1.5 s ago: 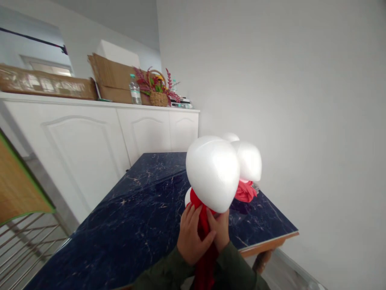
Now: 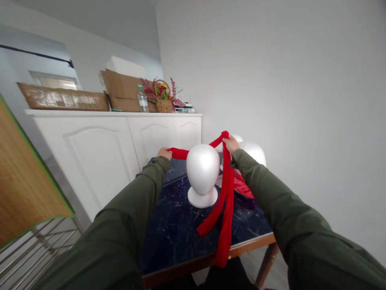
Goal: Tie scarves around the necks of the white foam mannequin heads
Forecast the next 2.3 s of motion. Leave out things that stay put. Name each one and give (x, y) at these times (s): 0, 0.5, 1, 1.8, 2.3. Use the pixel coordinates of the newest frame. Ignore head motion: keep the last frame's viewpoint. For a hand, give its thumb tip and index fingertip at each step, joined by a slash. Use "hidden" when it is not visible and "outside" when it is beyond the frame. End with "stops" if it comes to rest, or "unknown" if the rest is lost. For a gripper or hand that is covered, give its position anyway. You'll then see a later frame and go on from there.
red scarf: (227, 173) (164, 245) (166, 214) (175, 212) (175, 212)
right hand: (223, 138)/(222, 135) (197, 283)/(186, 280) (165, 218)/(159, 213) (208, 200)/(207, 191) (205, 201)/(206, 193)

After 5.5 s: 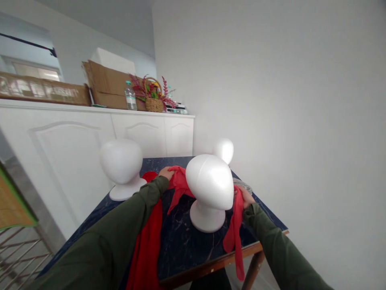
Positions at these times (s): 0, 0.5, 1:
coral pink scarf: (183, 184) (198, 147) (160, 213)
right hand: (237, 184)/(237, 186) (252, 179)/(250, 156) (167, 261)/(163, 229)

